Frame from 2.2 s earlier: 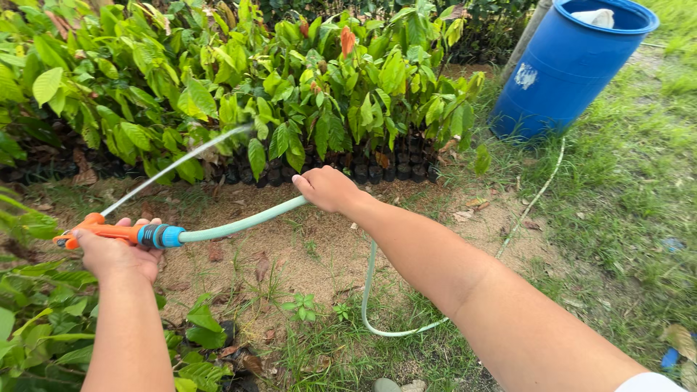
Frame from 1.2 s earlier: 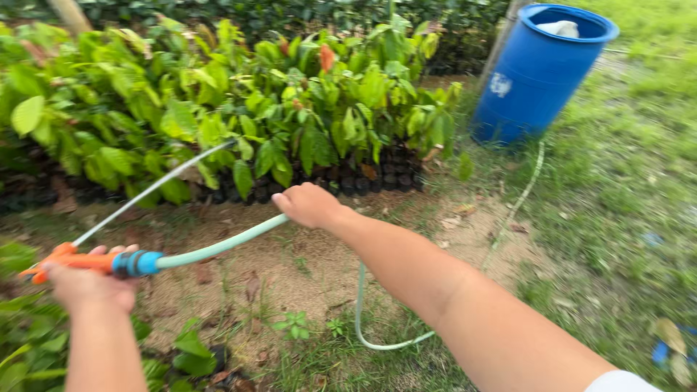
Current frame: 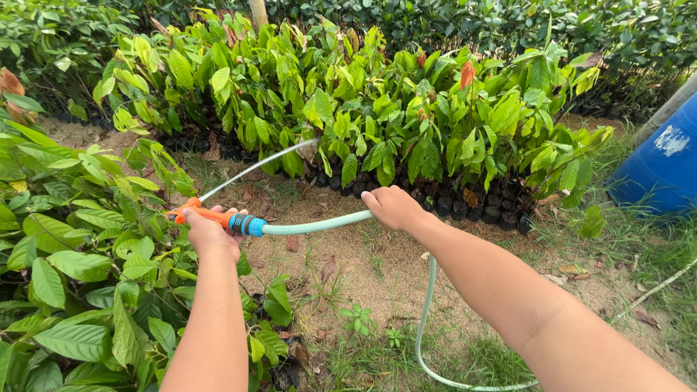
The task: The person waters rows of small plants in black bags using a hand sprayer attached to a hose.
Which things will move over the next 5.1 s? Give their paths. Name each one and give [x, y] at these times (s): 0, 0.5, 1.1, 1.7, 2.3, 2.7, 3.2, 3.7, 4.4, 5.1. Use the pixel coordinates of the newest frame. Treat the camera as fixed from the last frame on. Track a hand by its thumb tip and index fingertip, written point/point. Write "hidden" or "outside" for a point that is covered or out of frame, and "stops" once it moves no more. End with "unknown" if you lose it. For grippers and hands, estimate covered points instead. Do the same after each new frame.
orange hand sprayer with blue connector: [216, 218] [230, 209] [230, 203] [239, 205] [231, 209] [213, 210] [167, 220] [185, 221] [175, 225] [114, 252]
pale green garden hose: [354, 218] [365, 213] [369, 220] [371, 224] [368, 225] [358, 225] [327, 228] [333, 229] [330, 228] [289, 236]
left hand: [185, 211]/[217, 209] [200, 203]/[232, 200] [200, 201]/[229, 195] [209, 198]/[234, 195] [201, 202]/[224, 204] [183, 203]/[207, 203] [130, 221]/[149, 209] [150, 213]/[177, 213] [138, 224]/[161, 214] [72, 261]/[104, 243]
right hand: [364, 193]/[376, 212] [378, 191]/[387, 208] [384, 203]/[394, 219] [391, 212]/[396, 225] [384, 212]/[391, 225] [373, 211]/[380, 224] [340, 213]/[350, 226] [348, 214]/[356, 228] [344, 213]/[353, 227] [300, 220]/[311, 234]

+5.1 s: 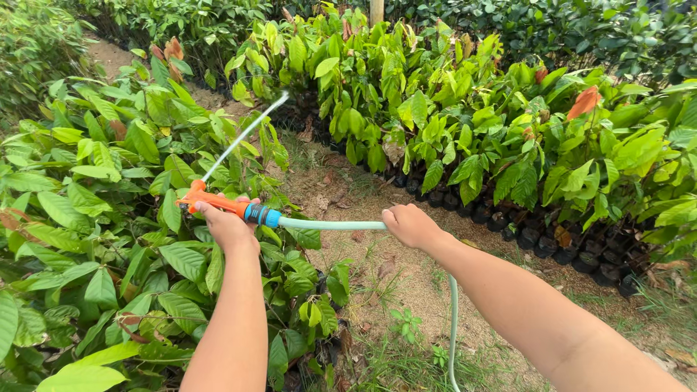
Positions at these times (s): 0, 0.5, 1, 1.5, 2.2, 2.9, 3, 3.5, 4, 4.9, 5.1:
orange hand sprayer with blue connector: [225, 205] [256, 191] [246, 192] [245, 199] [228, 197] [232, 185] [231, 187] [236, 187] [238, 188] [218, 197] [211, 201]
pale green garden hose: [370, 225] [399, 220] [392, 216] [386, 219] [376, 220] [378, 218] [377, 218] [377, 222] [376, 226] [361, 230] [353, 235]
left hand: [197, 204]/[219, 195] [229, 190]/[250, 181] [218, 193]/[241, 185] [215, 198]/[237, 189] [198, 194]/[220, 188] [207, 184]/[220, 175] [202, 186]/[215, 175] [206, 184]/[230, 176] [209, 186]/[234, 178] [190, 194]/[215, 189] [181, 200]/[205, 191]
right hand: [385, 212]/[391, 228] [416, 208]/[422, 225] [407, 203]/[413, 221] [402, 206]/[409, 225] [391, 208]/[397, 224] [393, 206]/[398, 222] [393, 206]/[398, 222] [392, 211]/[398, 229] [391, 213]/[399, 231] [374, 218]/[371, 229] [365, 222]/[375, 241]

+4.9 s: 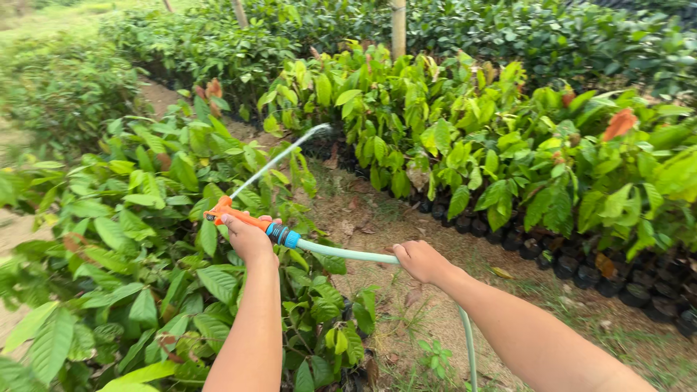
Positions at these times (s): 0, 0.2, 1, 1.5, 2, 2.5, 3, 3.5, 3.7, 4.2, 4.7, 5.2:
orange hand sprayer with blue connector: [248, 220] [241, 223] [290, 211] [317, 207] [318, 195] [319, 204] [328, 202] [345, 205] [348, 203] [357, 204] [363, 205] [368, 206]
pale green garden hose: [383, 258] [375, 262] [414, 268] [442, 265] [442, 258] [442, 266] [445, 276] [459, 286] [464, 286] [478, 285] [483, 291] [487, 297]
left hand: [224, 216]/[246, 213] [215, 222]/[237, 214] [266, 206]/[287, 201] [295, 201]/[312, 197] [296, 190]/[313, 186] [300, 199]/[317, 196] [307, 195]/[329, 193] [320, 196]/[343, 196] [325, 196]/[347, 195] [335, 196]/[356, 192] [343, 194]/[363, 195] [348, 195]/[369, 197]
right hand: [396, 246]/[393, 257] [388, 250]/[396, 269] [427, 257]/[435, 280] [457, 256]/[464, 279] [458, 251]/[462, 274] [457, 257]/[462, 280] [458, 268]/[463, 291] [470, 283]/[476, 305] [476, 285]/[482, 306] [490, 284]/[495, 307] [493, 290]/[499, 315] [497, 294]/[503, 320]

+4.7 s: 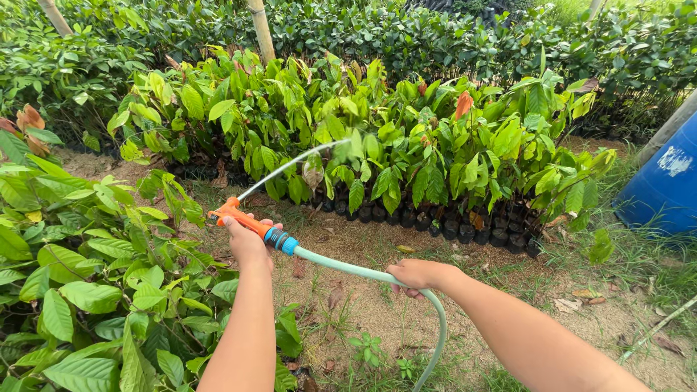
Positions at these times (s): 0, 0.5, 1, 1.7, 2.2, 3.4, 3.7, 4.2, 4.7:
orange hand sprayer with blue connector: [251, 224] [257, 225] [261, 224] [247, 228] [246, 226] [279, 222] [281, 218] [279, 220] [297, 225]
pale green garden hose: [382, 277] [386, 280] [389, 281] [378, 285] [377, 288] [402, 289] [406, 287] [403, 288] [418, 300]
left hand: [225, 219]/[249, 214] [231, 219]/[257, 214] [235, 218]/[259, 214] [218, 223]/[246, 218] [219, 223]/[249, 218] [251, 216]/[278, 210] [257, 212]/[280, 208] [253, 214]/[279, 211] [271, 217]/[299, 216]
right hand: [390, 273]/[399, 293] [394, 275]/[404, 297] [398, 276]/[406, 298] [386, 281]/[395, 302] [383, 282]/[395, 304] [409, 283]/[424, 308] [412, 283]/[424, 308] [409, 286]/[422, 310] [426, 297]/[437, 321]

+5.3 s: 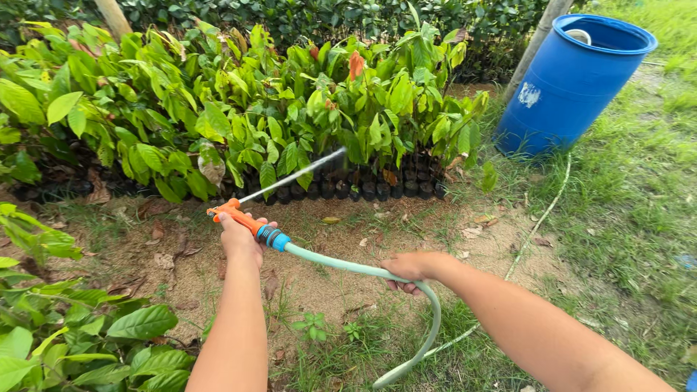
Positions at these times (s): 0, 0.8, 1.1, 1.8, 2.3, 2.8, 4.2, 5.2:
orange hand sprayer with blue connector: [246, 222] [214, 239] [159, 273] [95, 319] [129, 283] [200, 203] [245, 170] [257, 174]
pale green garden hose: [379, 272] [356, 247] [252, 267] [337, 365] [337, 361] [309, 307] [316, 300] [321, 312]
left hand: [220, 214]/[245, 212] [185, 244]/[210, 230] [126, 286]/[155, 265] [45, 331]/[91, 302] [92, 287]/[137, 261] [202, 204]/[206, 198] [203, 136]/[240, 155] [226, 139]/[248, 155]
right hand: [384, 267]/[397, 288] [364, 235]/[378, 257] [243, 284]/[239, 252] [133, 330]/[110, 300] [162, 294]/[154, 265] [217, 231]/[205, 198] [245, 187]/[244, 180] [255, 188]/[255, 179]

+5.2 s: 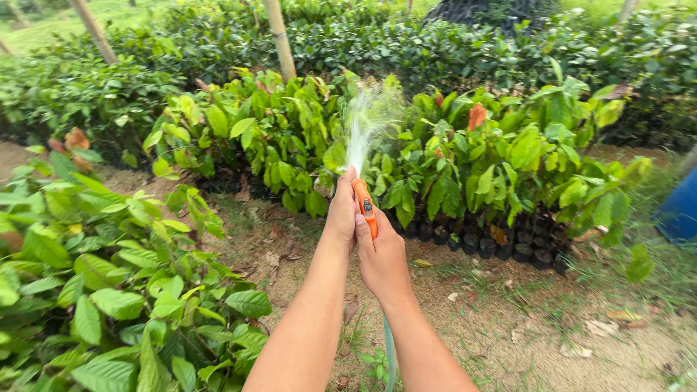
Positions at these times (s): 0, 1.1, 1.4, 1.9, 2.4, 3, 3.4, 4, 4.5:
orange hand sprayer with blue connector: [365, 204] [337, 218] [397, 215] [358, 216] [290, 215] [374, 205] [405, 201] [314, 211] [309, 211]
pale green garden hose: [390, 348] [365, 361] [406, 354] [384, 356] [341, 354] [397, 343] [423, 342] [361, 345] [356, 346]
left hand: [348, 170]/[361, 186] [324, 188]/[338, 191] [393, 190]/[383, 176] [353, 193]/[342, 177] [281, 189]/[272, 174] [367, 179]/[353, 164] [400, 176]/[386, 159] [304, 185]/[292, 167] [300, 185]/[286, 168]
right hand: [360, 215]/[362, 207] [329, 229]/[331, 218] [389, 222]/[391, 214] [348, 224]/[351, 217] [279, 225]/[285, 212] [365, 211]/[368, 200] [397, 207]/[399, 198] [303, 222]/[308, 209] [297, 220]/[302, 205]

